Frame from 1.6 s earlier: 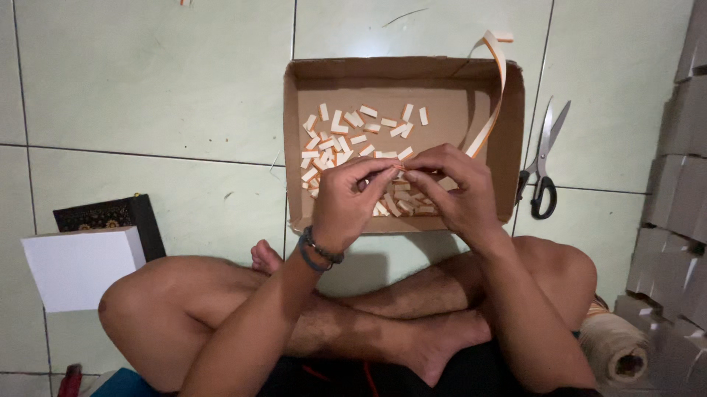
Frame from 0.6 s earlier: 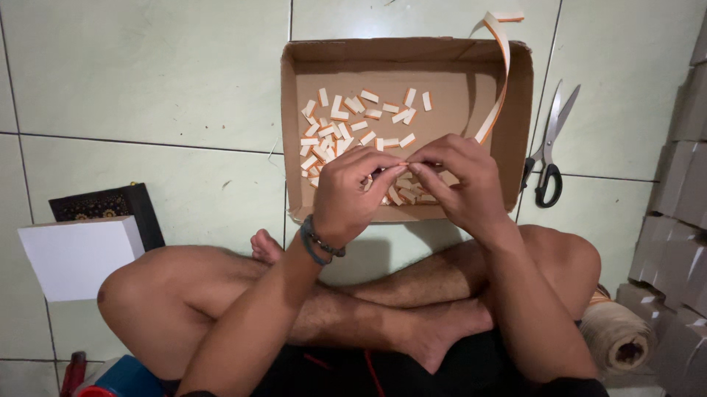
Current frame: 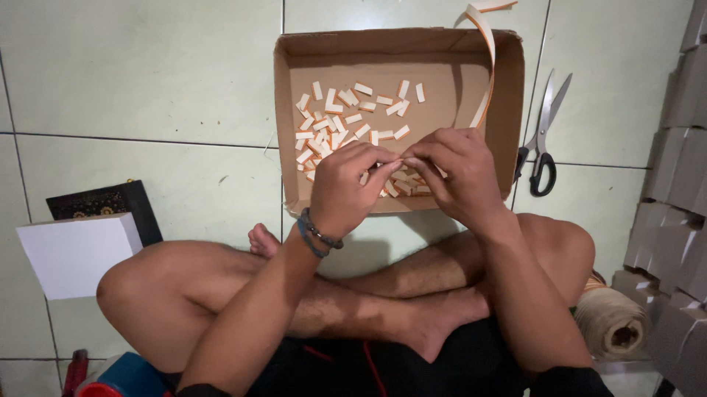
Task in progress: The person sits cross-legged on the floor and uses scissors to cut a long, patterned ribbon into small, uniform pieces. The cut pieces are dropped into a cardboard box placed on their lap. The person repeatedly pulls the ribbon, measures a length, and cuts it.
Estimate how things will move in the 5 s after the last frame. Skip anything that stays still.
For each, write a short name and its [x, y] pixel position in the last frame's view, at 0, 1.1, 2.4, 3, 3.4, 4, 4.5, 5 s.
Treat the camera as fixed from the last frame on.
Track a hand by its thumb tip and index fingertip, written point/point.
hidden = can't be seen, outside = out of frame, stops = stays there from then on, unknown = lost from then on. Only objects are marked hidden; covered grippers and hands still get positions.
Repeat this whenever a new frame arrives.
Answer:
black-handled scissors: [539, 139] [539, 139] [539, 139] [539, 139] [539, 139] [594, 154] [394, 219] [392, 212]
long white and orange ribbon: [490, 86] [486, 88] [456, 98] [444, 104] [449, 99] [444, 99] [431, 96] [446, 106]
left hand: [398, 161]/[399, 157] [401, 163]/[402, 159] [385, 154]/[376, 155] [380, 153]/[375, 154] [374, 163]/[372, 167] [358, 174]/[359, 176] [354, 169]/[356, 166] [369, 181]/[372, 179]

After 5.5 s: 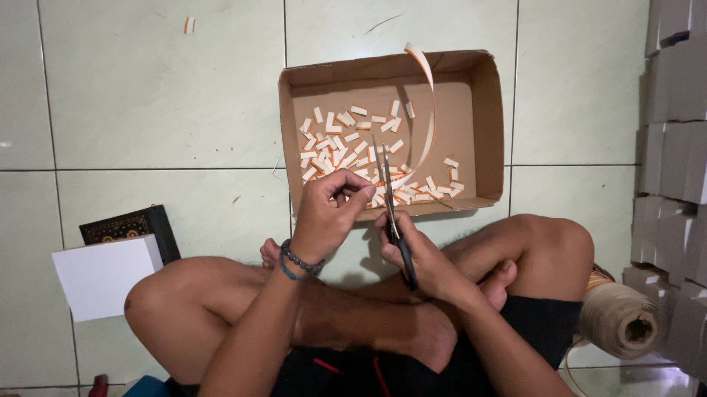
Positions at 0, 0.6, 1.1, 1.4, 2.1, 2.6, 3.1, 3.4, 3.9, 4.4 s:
black-handled scissors: [392, 218] [392, 217] [440, 157] [394, 144] [435, 160] [450, 162] [446, 160] [433, 163] [429, 166] [428, 167]
long white and orange ribbon: [433, 116] [428, 114] [417, 86] [420, 84] [440, 115] [444, 118] [439, 118] [438, 112] stops
left hand: [371, 189]/[373, 187] [371, 187]/[373, 188] [365, 179]/[366, 173] [358, 179]/[355, 152] [385, 180]/[381, 168] [378, 178]/[376, 170] [376, 177]/[375, 171] [382, 183]/[377, 175] [399, 189]/[394, 181] [401, 191]/[399, 181]
right hand: [381, 244]/[377, 224] [382, 243]/[380, 229] [419, 191]/[431, 169] [420, 160]/[406, 133] [415, 198]/[429, 165] [421, 190]/[437, 163] [417, 192]/[434, 163] [409, 199]/[422, 168] stops

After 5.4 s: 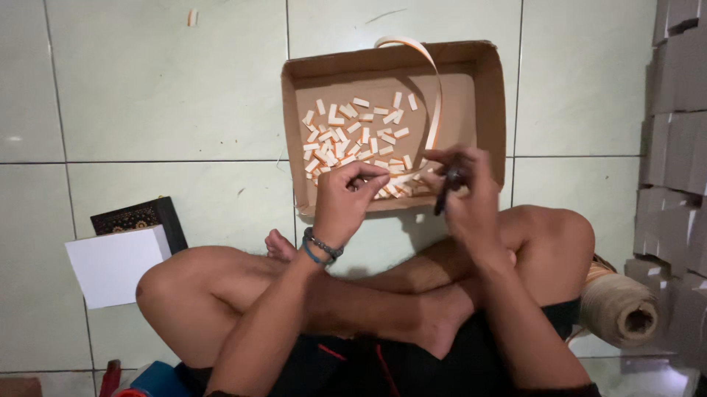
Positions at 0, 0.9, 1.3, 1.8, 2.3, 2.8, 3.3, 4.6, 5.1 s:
black-handled scissors: [451, 179] [396, 225] [405, 216] [403, 212] [402, 212] [405, 210] [406, 149] stops
long white and orange ribbon: [439, 101] [430, 89] [431, 105] [430, 105] [426, 94] [426, 94] [425, 94] [437, 100] [436, 99]
left hand: [388, 180]/[389, 173] [371, 166]/[368, 157] [388, 184]/[388, 175] [387, 185]/[389, 175] [387, 183]/[388, 176] [389, 186]/[390, 179] [387, 184]/[389, 174] [382, 170]/[383, 161] [386, 170]/[380, 155]
right hand: [423, 177]/[444, 157] [386, 250]/[384, 235] [391, 241]/[387, 225] [390, 238]/[387, 221] [390, 238]/[389, 225] [391, 233]/[393, 226] [433, 178]/[427, 147] [406, 190]/[405, 150] [405, 184]/[405, 151]

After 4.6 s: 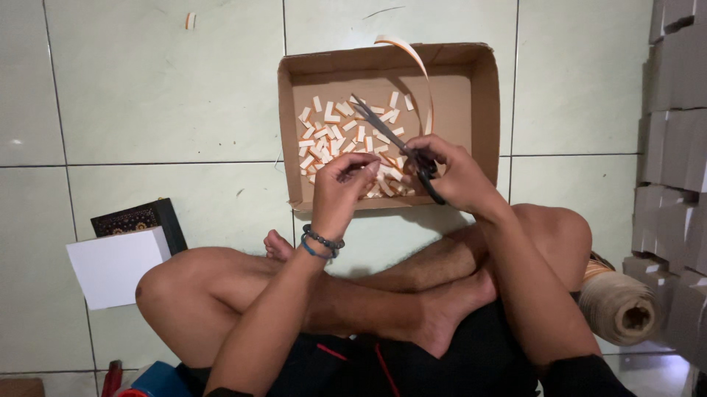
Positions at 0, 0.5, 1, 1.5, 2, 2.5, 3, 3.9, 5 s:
black-handled scissors: [402, 147] [404, 145] [400, 148] [408, 145] [396, 158] [395, 148] [406, 143] [408, 143] [393, 205]
long white and orange ribbon: [430, 97] [429, 97] [432, 96] [425, 95] [423, 100] [428, 105] [421, 111] [416, 104] [418, 120]
left hand: [378, 167]/[378, 159] [381, 167]/[375, 153] [380, 167]/[380, 159] [386, 170]/[388, 162] [385, 175]/[382, 173] [386, 176]/[390, 171] [394, 177]/[398, 174] [390, 174]/[390, 174] [377, 168]/[378, 167]
right hand: [402, 187]/[401, 148] [400, 182]/[400, 149] [395, 184]/[397, 151] [389, 184]/[394, 147] [401, 182]/[397, 146] [394, 183]/[393, 145] [395, 181]/[398, 147] [405, 176]/[409, 136] [381, 226]/[376, 212]

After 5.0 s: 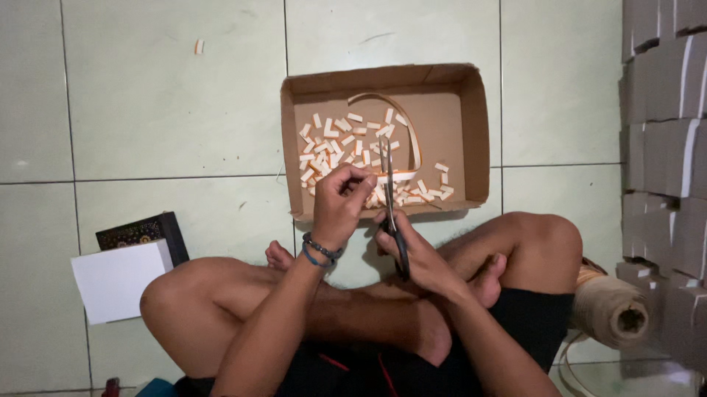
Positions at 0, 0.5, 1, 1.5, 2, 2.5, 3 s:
black-handled scissors: [391, 214] [393, 210] [396, 209] [425, 144] [395, 162] [418, 154] [398, 163]
left hand: [374, 178]/[376, 178] [377, 180]/[379, 180] [377, 181]/[379, 179] [379, 183]/[378, 177] [369, 180]/[366, 159] [376, 172]/[375, 160] [382, 176]/[379, 169]
right hand: [380, 234]/[375, 222] [384, 232]/[379, 220] [384, 232]/[383, 227] [429, 174]/[435, 151] [419, 191]/[411, 163] [406, 185]/[407, 153] [394, 196]/[393, 162]

